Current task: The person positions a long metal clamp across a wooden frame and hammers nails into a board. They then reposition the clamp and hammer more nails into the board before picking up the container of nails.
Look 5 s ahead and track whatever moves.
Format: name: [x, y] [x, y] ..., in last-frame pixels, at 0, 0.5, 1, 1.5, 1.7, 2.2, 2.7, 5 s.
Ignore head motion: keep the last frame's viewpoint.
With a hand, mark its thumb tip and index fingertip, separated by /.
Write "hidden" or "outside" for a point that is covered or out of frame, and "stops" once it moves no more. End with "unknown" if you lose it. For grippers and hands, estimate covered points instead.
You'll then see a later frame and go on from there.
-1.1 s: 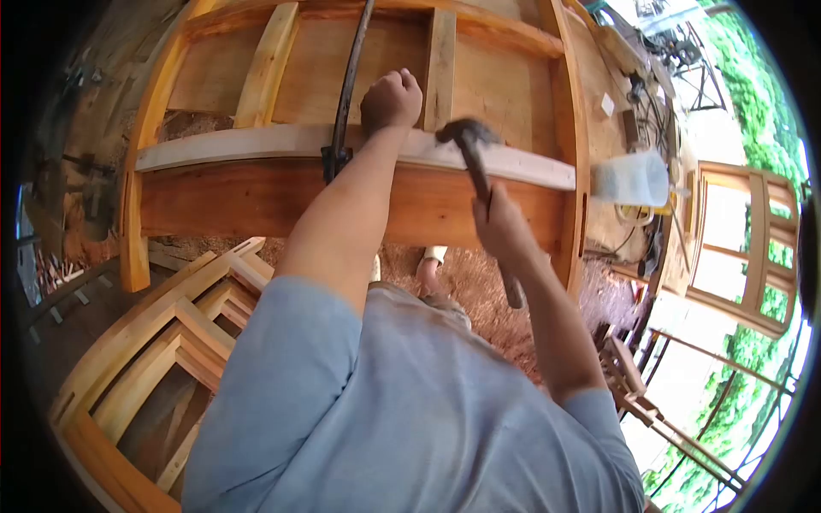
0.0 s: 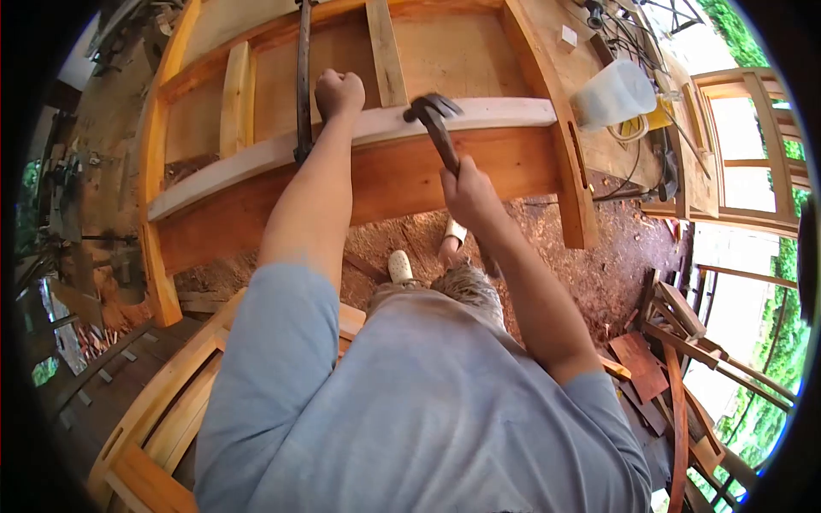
claw hammer with wooden handle: [448, 154] [539, 208] [577, 151] [474, 54] [439, 3] [424, 17] outside [431, 60]
left hand: [344, 73]/[342, 75] [361, 55]/[357, 59] [375, 30]/[377, 29] [378, 34]/[379, 36] [379, 33]/[380, 35] [379, 33]/[377, 34] [381, 34]/[380, 34] [371, 55]/[374, 68]
right hand: [449, 167]/[460, 170] [535, 230]/[531, 221] [572, 198]/[571, 193] [487, 91]/[497, 94] [450, 32]/[462, 43] [436, 42]/[449, 50] [442, 28]/[452, 35] [446, 80]/[448, 84]

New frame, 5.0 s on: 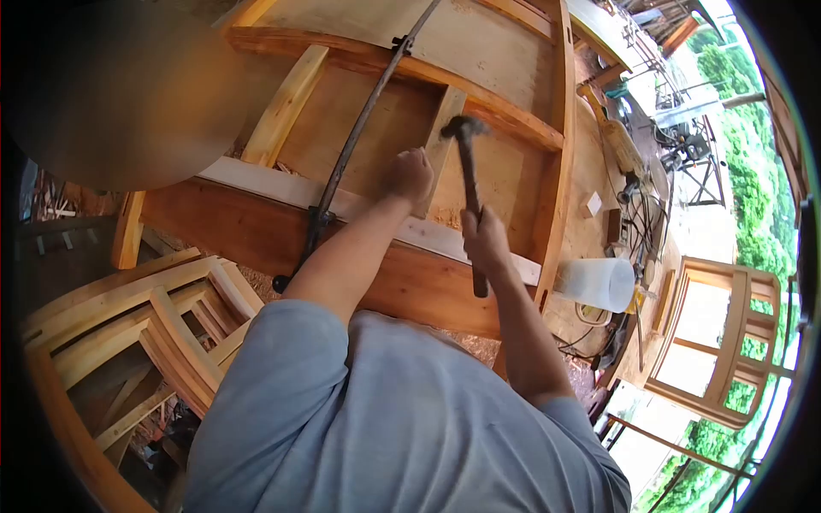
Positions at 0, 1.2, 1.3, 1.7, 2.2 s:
claw hammer with wooden handle: [470, 186] [517, 359] [532, 373] [501, 422] [336, 444]
left hand: [424, 146]/[418, 157] [455, 141]/[454, 148] [460, 154]/[463, 161] [627, 268]/[617, 266] [580, 229]/[588, 219]
right hand: [470, 213]/[470, 215] [507, 373]/[515, 370] [520, 388]/[525, 383] [487, 426]/[485, 430] [356, 434]/[352, 434]

